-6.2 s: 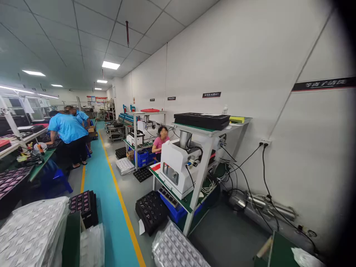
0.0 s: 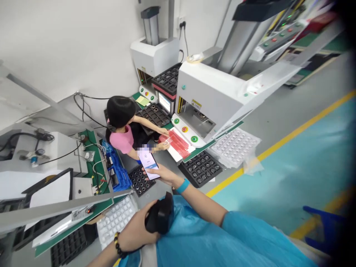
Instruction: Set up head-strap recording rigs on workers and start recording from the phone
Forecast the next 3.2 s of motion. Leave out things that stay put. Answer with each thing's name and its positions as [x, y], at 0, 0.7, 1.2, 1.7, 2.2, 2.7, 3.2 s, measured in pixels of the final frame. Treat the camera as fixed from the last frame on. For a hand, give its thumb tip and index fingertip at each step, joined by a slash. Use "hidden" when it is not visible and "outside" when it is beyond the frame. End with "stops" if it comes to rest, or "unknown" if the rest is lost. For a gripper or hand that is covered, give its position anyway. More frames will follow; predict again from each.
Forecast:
smartphone with lit screen: [149, 164] [187, 155] [188, 148] [187, 146] [186, 141] stops
black head-strap camera rig: [160, 215] [148, 193] [142, 180] [119, 167] [110, 169] [110, 172] [136, 187]
right hand: [147, 170]/[144, 166] [191, 153]/[183, 156] [193, 147]/[191, 150] unknown

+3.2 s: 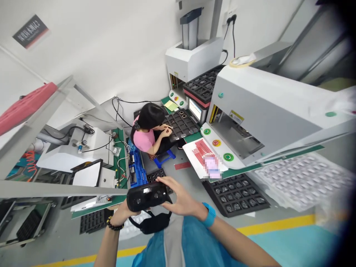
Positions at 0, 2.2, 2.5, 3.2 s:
black head-strap camera rig: [147, 198] hidden hidden [181, 171]

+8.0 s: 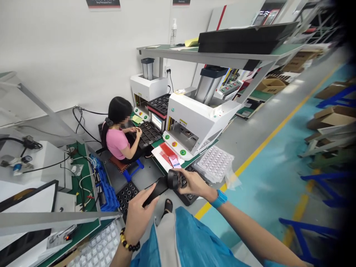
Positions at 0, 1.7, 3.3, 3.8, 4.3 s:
black head-strap camera rig: [167, 183] [151, 175] hidden hidden [103, 255]
left hand: [157, 198]/[154, 183] [142, 180]/[145, 182] unknown
right hand: [182, 187]/[173, 170] [160, 181]/[156, 160] unknown

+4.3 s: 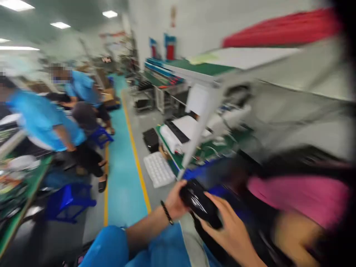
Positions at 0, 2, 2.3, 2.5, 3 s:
black head-strap camera rig: [200, 204] hidden outside outside [338, 266]

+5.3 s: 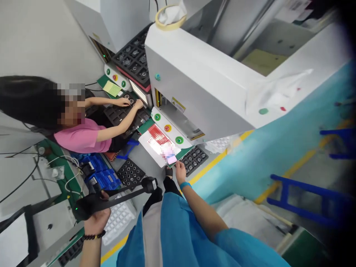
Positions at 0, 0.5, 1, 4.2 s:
black head-strap camera rig: [95, 205] [101, 193] [105, 189] [139, 193]
left hand: [92, 197]/[94, 191] [99, 193]/[107, 187] [108, 192]/[114, 186] [128, 193]/[131, 189]
right hand: [177, 162]/[175, 162] [173, 157]/[175, 159] [171, 156]/[175, 158] unknown

